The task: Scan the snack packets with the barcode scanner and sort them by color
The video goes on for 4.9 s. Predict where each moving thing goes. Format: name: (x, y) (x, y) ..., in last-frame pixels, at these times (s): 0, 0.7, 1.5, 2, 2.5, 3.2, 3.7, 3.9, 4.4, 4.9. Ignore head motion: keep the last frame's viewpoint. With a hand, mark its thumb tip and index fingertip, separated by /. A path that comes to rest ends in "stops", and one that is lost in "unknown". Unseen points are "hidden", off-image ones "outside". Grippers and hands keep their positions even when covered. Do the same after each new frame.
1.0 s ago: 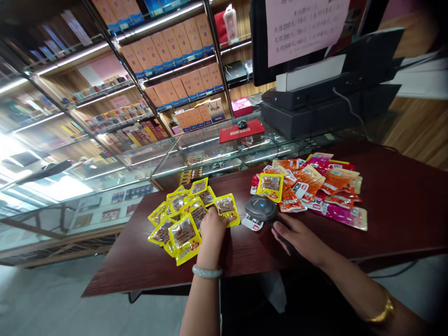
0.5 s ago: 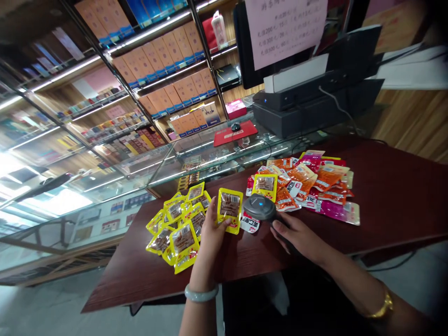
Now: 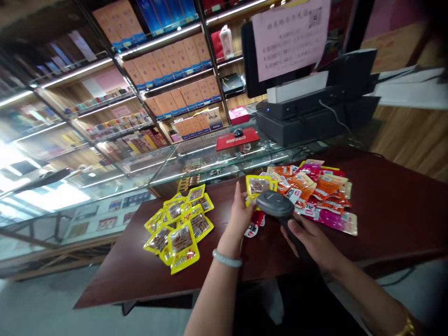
gray handheld barcode scanner: (281, 213) (230, 235) (246, 220) (241, 222) (236, 236) (242, 211) (211, 201) (220, 200) (251, 198) (248, 209)
yellow snack packet: (247, 207) (271, 199) (271, 199) (271, 199) (271, 199) hidden hidden hidden hidden hidden
yellow snack packet: (182, 241) (182, 246) (227, 197) (222, 198) stops
yellow snack packet: (199, 225) (199, 225) (199, 225) (199, 225) (235, 214) (282, 199) stops
yellow snack packet: (195, 193) (195, 193) (195, 193) (195, 193) (195, 193) (196, 193) (195, 192) (194, 187) (225, 181) (243, 189)
right hand: (286, 221)/(287, 231) (230, 241)/(238, 252) (248, 226)/(250, 236) (242, 228)/(246, 238) (239, 240)/(243, 249) (243, 211)/(244, 221) (208, 195)/(216, 206) (217, 197)/(224, 209) (251, 199)/(256, 212) (251, 211)/(255, 224)

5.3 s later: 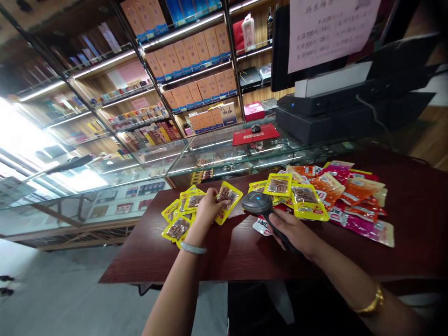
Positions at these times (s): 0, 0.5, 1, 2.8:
gray handheld barcode scanner: (265, 211) (273, 202) (257, 213) (267, 212)
yellow snack packet: (227, 202) (265, 183) (277, 194) hidden
yellow snack packet: (196, 200) (196, 200) (198, 201) (280, 189)
left hand: (227, 202)/(218, 197) (250, 194)/(244, 185) (200, 203)/(190, 197) (257, 192)/(252, 188)
right hand: (268, 214)/(271, 226) (277, 208)/(279, 222) (259, 217)/(263, 229) (273, 218)/(273, 231)

